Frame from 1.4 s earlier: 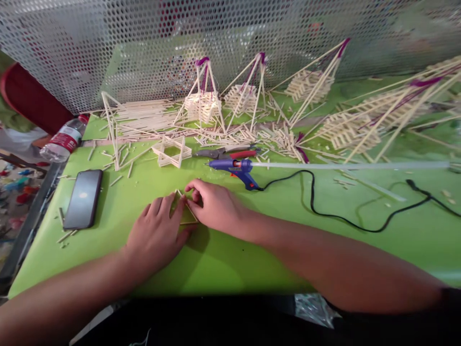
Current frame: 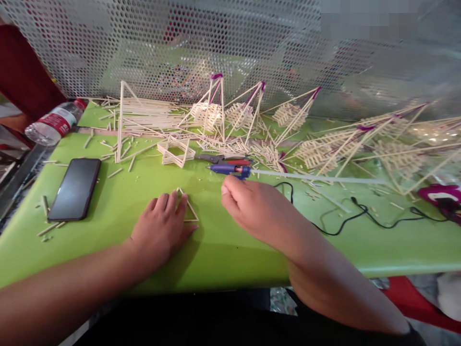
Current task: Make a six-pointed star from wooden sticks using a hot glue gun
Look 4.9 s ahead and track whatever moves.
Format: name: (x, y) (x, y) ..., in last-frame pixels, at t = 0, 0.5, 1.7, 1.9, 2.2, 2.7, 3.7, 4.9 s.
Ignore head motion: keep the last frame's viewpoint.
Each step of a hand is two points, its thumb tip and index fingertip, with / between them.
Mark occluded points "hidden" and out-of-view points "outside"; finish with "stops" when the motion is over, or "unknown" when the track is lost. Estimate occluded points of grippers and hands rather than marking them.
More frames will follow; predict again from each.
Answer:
right hand: (222, 190)/(227, 199) (220, 194)/(197, 194) (196, 228)/(201, 195) (188, 222)/(197, 184) (185, 225)/(189, 183) (182, 205)/(179, 185) (179, 219)/(181, 178) (211, 203)/(196, 189)

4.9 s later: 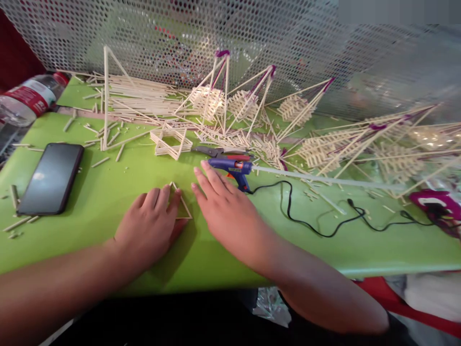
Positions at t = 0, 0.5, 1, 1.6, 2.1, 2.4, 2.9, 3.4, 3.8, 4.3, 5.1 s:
right hand: (205, 201)/(190, 184) (203, 189)/(189, 177) (207, 198)/(196, 181) (194, 193)/(172, 178) (197, 194)/(172, 181) (197, 194)/(172, 181) (201, 196)/(170, 183) (198, 196)/(173, 182) (191, 191)/(170, 178) (191, 190)/(170, 179) (176, 183)/(175, 188)

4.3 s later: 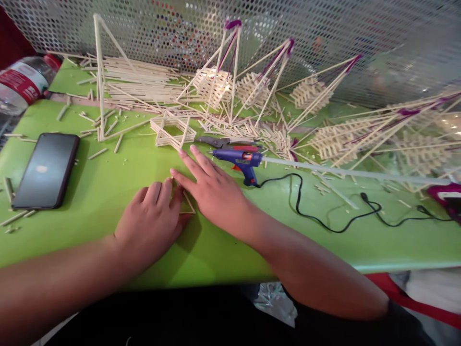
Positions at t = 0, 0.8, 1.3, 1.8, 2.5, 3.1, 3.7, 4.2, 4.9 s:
right hand: (194, 184)/(172, 172) (177, 176)/(177, 182) (181, 169)/(174, 168) (194, 168)/(174, 162) (184, 176)/(172, 175) (183, 176)/(175, 181) (182, 176)/(174, 179) (179, 178)/(173, 178) (184, 168)/(177, 168)

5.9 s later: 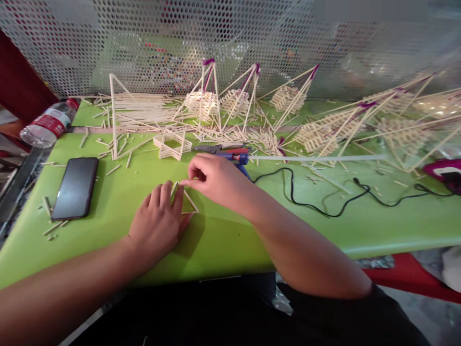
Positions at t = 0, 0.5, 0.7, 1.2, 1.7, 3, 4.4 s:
small wooden stick triangle: (183, 202) (181, 201) (181, 201) (179, 201) (176, 196) (177, 179) (169, 185)
left hand: (188, 211)/(181, 185) (181, 207)/(174, 183) (171, 209)/(166, 194) (163, 185)/(165, 185) (150, 170)/(154, 169) (179, 186)/(178, 183) (182, 187)/(179, 171)
right hand: (184, 182)/(194, 180) (187, 180)/(188, 185) (190, 188)/(205, 196) (199, 212)/(195, 206) (201, 203)/(199, 205) (190, 177)/(186, 175) (195, 181)/(191, 185)

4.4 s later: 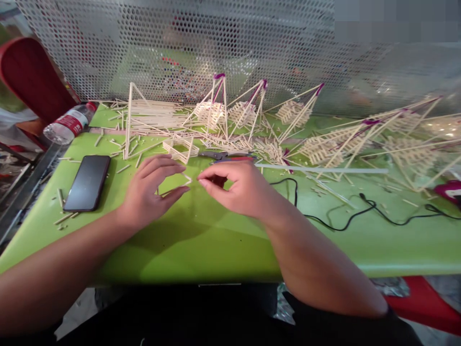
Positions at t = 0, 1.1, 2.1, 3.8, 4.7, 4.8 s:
blue hot glue gun: (236, 162) (236, 162) (236, 162) (236, 162) (264, 169) (263, 181)
left hand: (189, 187)/(187, 172) (188, 191)/(189, 178) (189, 190)/(187, 180) (164, 159)/(177, 166) (186, 202)/(193, 183) (187, 206)/(195, 187)
right hand: (202, 182)/(198, 186) (196, 186)/(196, 192) (204, 184)/(207, 184) (233, 194)/(264, 192) (251, 186)/(245, 193) (249, 196)/(244, 202)

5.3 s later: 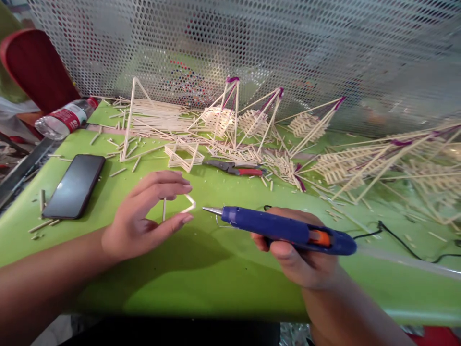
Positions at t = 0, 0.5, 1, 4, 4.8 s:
right hand: (263, 242)/(260, 245) (259, 245)/(260, 248) (256, 243)/(259, 246) (253, 240)/(259, 242) (254, 239)/(261, 245)

